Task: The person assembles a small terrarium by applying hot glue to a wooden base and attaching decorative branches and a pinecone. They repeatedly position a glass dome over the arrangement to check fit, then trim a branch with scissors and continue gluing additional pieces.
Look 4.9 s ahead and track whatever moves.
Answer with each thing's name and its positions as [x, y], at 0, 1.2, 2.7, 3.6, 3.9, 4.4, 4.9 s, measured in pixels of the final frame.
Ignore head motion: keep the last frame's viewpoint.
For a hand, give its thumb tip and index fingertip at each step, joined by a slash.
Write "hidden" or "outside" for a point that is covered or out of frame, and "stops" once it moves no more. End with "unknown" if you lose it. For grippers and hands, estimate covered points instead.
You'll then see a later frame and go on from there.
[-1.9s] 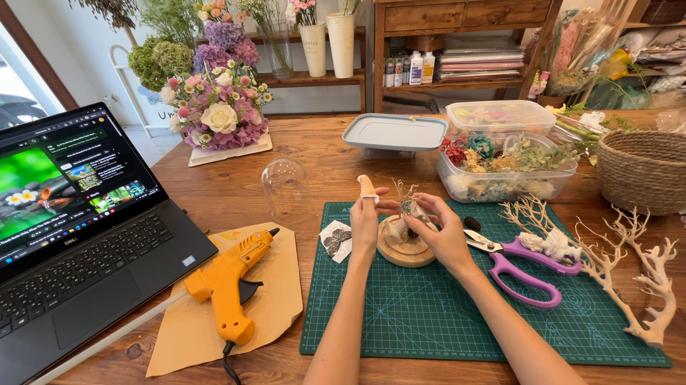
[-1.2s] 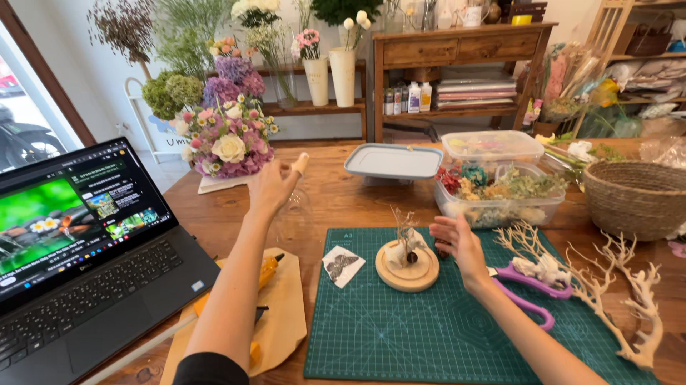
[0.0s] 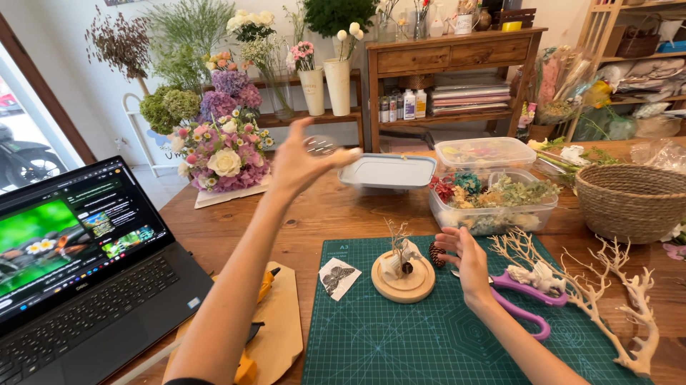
clear glass dome: [319, 166] [408, 245] [402, 246] stops
left hand: [355, 158]/[311, 120] [438, 245]/[418, 188] [357, 203]/[378, 205] [368, 203]/[384, 208] [366, 203]/[383, 209] stops
right hand: [465, 227]/[442, 229] [465, 234]/[442, 234] [392, 278]/[426, 227] [391, 279]/[425, 229] [389, 279]/[424, 229] stops

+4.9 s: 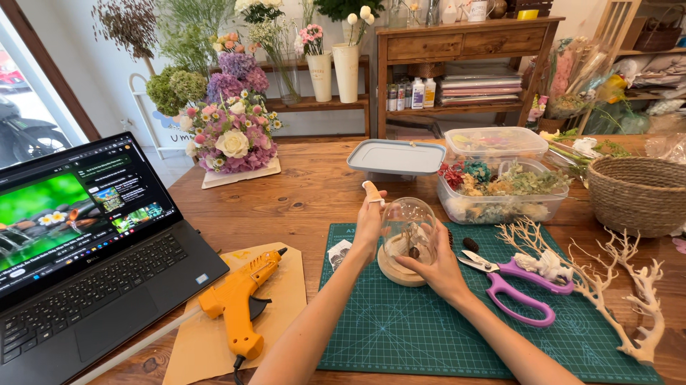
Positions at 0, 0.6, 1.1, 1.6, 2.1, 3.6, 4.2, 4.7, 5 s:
clear glass dome: [408, 231] [394, 160] [310, 204] [306, 223] stops
purple-handled scissors: [511, 283] [511, 283] [503, 280] [505, 282] [509, 277] [428, 277] [427, 280] [418, 282] [412, 284]
left hand: [369, 186]/[388, 193] [415, 149]/[373, 96] [339, 189]/[288, 165] [340, 177]/[312, 146] [342, 172]/[323, 149] [354, 151]/[366, 159] [426, 174]/[414, 173] [431, 183]/[421, 180] [425, 186]/[418, 181]
right hand: [391, 257]/[427, 211] [378, 192]/[419, 138] [504, 303]/[499, 280] [508, 278]/[501, 268] [503, 280]/[508, 267] [428, 230]/[397, 258] [425, 233]/[395, 256] [419, 232]/[392, 252] [411, 230]/[387, 250]

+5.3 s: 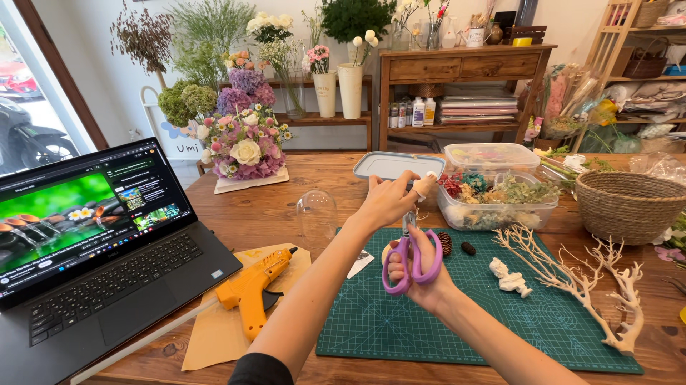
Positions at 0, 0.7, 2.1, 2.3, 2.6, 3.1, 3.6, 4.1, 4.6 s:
purple-handled scissors: [411, 256] [415, 269] [499, 291] [504, 284] stops
left hand: [427, 184]/[420, 182] [431, 179]/[423, 183] [376, 209]/[376, 215] [374, 205]/[375, 217] [387, 218]/[385, 236] [380, 211]/[384, 219] [305, 167]/[324, 166] [337, 162]/[351, 167] [329, 172]/[326, 171]
right hand: [408, 224]/[390, 244] [396, 267]/[396, 260] [488, 297]/[496, 274] [463, 274]/[470, 270] [437, 279]/[439, 277] [457, 229]/[439, 223] [436, 194]/[415, 209] [425, 203]/[414, 212] [434, 207]/[420, 213]

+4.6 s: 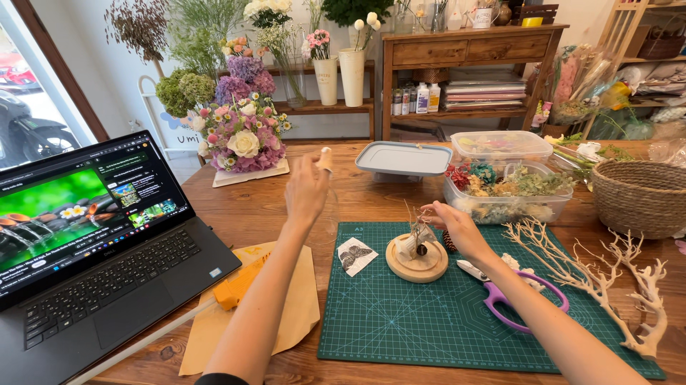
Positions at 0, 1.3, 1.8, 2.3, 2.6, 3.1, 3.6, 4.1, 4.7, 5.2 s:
clear glass dome: [316, 210] [320, 208] [366, 167] [384, 161] [383, 163] [382, 166] [380, 167] [375, 170] [374, 174] [374, 176]
left hand: [328, 167]/[325, 166] [347, 194]/[299, 171] [383, 147]/[333, 120] [402, 142]/[351, 111] [400, 145]/[350, 113] [398, 146]/[350, 116] [396, 148]/[348, 119] [390, 148]/[341, 122] [390, 152]/[342, 127] [388, 153]/[341, 131]
right hand: [437, 202]/[422, 208] [447, 204]/[428, 213] [434, 209]/[423, 203] [426, 208]/[415, 201] [423, 209]/[414, 201] [431, 198]/[416, 199] [430, 195]/[404, 215] [434, 204]/[413, 206] [414, 250]/[405, 235] [418, 251]/[412, 233]

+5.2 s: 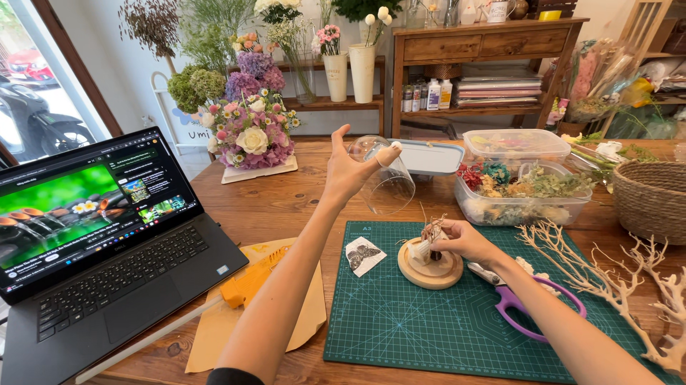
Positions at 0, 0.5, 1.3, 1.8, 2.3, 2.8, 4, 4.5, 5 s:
clear glass dome: [382, 174] [381, 176] [389, 172] [433, 193] [432, 226] [432, 236] [431, 233] stops
left hand: [396, 151]/[348, 127] [396, 151]/[348, 129] [403, 148]/[355, 124] [467, 183]/[429, 129] [463, 221]/[432, 164] [460, 236]/[432, 180] [412, 182]/[408, 194] [430, 184]/[413, 183] [362, 183]/[361, 177]
right hand: [426, 251]/[420, 232] [426, 249]/[419, 229] [427, 248]/[418, 232] [454, 254]/[446, 219] [464, 265]/[452, 228] [460, 266]/[447, 231] [459, 262]/[449, 224] [467, 260]/[456, 226] [477, 249]/[477, 222]

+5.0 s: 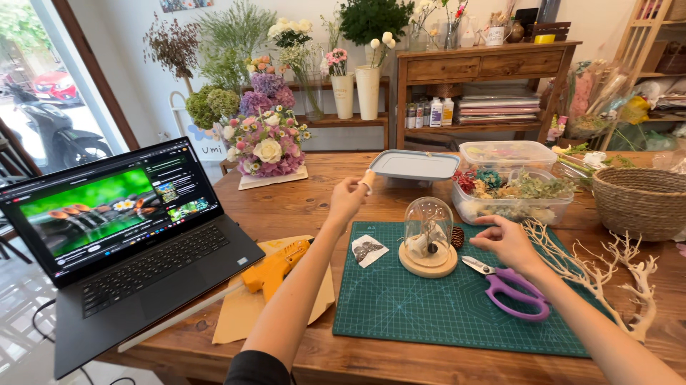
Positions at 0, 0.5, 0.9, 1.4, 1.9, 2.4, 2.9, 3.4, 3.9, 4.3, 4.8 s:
clear glass dome: [428, 231] [428, 231] [426, 229] [427, 233] [413, 192] [365, 166] [376, 174] [379, 176] [423, 210] [423, 236] [425, 241]
purple-handled scissors: [507, 287] [505, 285] [507, 285] [510, 245] [503, 214] [456, 212] [448, 212] [452, 199] [508, 250] [501, 261] [497, 269]
left hand: [368, 187]/[367, 182] [367, 183]/[365, 181] [445, 221]/[418, 183] [447, 236]/[422, 186] [430, 185]/[387, 143] [363, 148]/[321, 131] [374, 156]/[333, 138] [380, 159]/[338, 139] [442, 214]/[416, 153] [442, 247]/[423, 181] [445, 243]/[420, 187]
right hand: [470, 245]/[471, 221] [494, 274]/[491, 257] [503, 303]/[495, 267] [503, 253]/[497, 238] [485, 222]/[492, 209] [440, 227]/[451, 209] [439, 226]/[445, 208] [448, 212]/[449, 195] [499, 258]/[504, 246] [492, 270]/[497, 256] [492, 277]/[496, 262]

